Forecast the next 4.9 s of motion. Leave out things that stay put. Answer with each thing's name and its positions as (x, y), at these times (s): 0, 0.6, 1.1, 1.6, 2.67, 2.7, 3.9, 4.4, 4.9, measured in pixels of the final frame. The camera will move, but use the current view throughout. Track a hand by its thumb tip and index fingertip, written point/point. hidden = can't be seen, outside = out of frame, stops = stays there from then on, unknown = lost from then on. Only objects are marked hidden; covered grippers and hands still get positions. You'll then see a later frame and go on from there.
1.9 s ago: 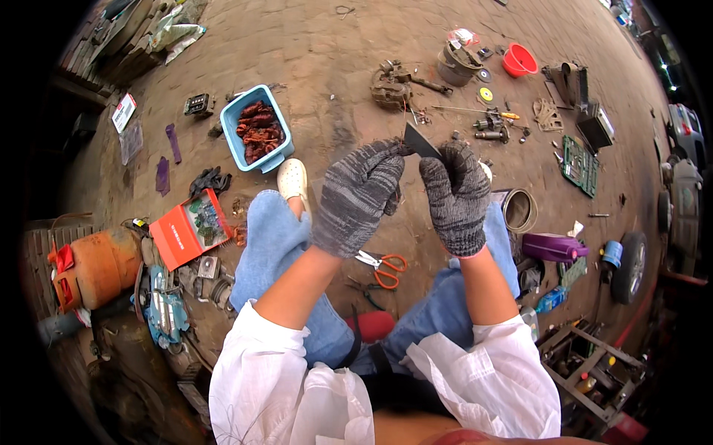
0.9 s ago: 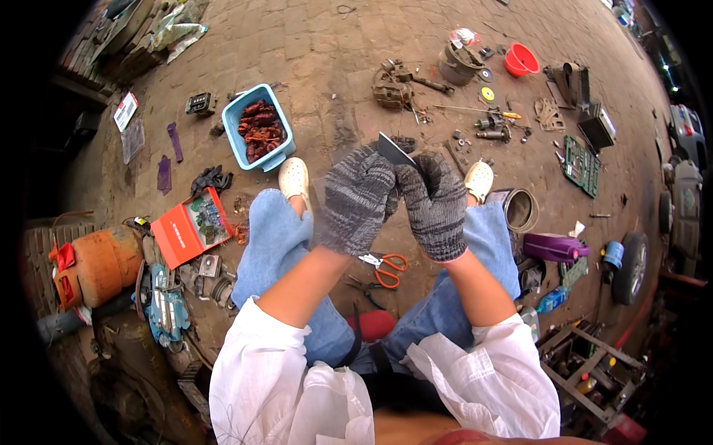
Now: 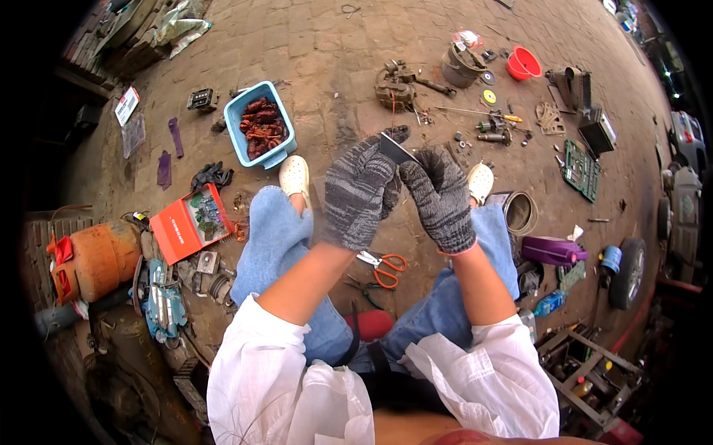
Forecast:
left hand: (389, 158)/(401, 142) (387, 160)/(398, 149) (391, 166)/(398, 154) (386, 162)/(399, 147) (383, 168)/(392, 161) (383, 168)/(393, 162) (391, 173)/(396, 179) (390, 171)/(394, 176) (392, 170)/(400, 168)
right hand: (406, 166)/(406, 168) (405, 167)/(404, 165) (403, 161)/(403, 157) (399, 164)/(400, 163) (399, 163)/(398, 164) (400, 161)/(399, 162) (403, 161)/(400, 158) stops

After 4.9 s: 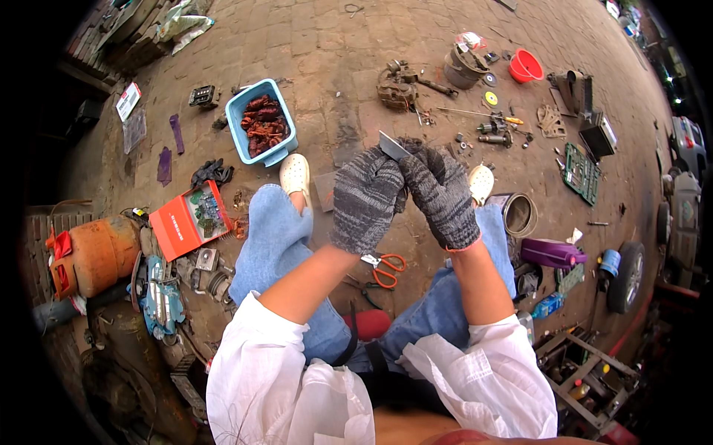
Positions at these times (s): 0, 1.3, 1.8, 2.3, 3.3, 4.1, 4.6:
dark flat metal blade: (393, 148) (410, 143) (439, 128) (470, 112) (465, 123) (468, 125) (459, 148)
thin copper wire: hidden hidden (414, 137) (425, 152) (424, 156) (425, 160) (419, 141)
left hand: (393, 168)/(401, 167) (400, 168)/(396, 157) (405, 168)/(406, 154) (405, 174)/(414, 166) (403, 173)/(412, 164) (409, 176)/(416, 163) (398, 173)/(406, 156)
right hand: (404, 160)/(398, 153) (408, 158)/(413, 159) (419, 145)/(417, 156) (467, 129)/(452, 140) (444, 143)/(430, 146) (435, 144)/(432, 139) (444, 160)/(436, 155)

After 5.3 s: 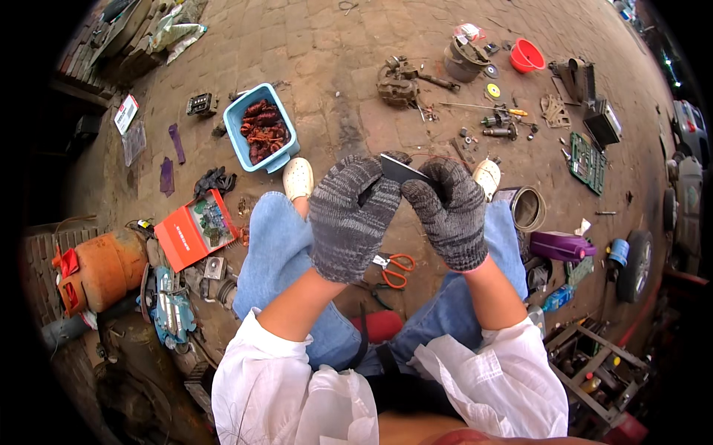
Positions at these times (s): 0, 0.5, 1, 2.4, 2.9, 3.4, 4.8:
dark flat metal blade: (402, 171) (398, 167) (397, 163) (476, 146) (454, 139) (462, 135) (399, 160)
thin copper wire: hidden hidden hidden (422, 173) (405, 152) (419, 165) hidden
left hand: (387, 187)/(375, 173) (394, 188)/(384, 176) (394, 190)/(388, 178) (397, 180)/(414, 175) (391, 172)/(389, 158) (400, 176)/(404, 164) (382, 172)/(387, 159)
right hand: (404, 188)/(416, 177) (401, 184)/(409, 178) (404, 176)/(409, 174) (433, 160)/(431, 146) (415, 155)/(416, 145) (423, 155)/(421, 148) (402, 182)/(413, 169)

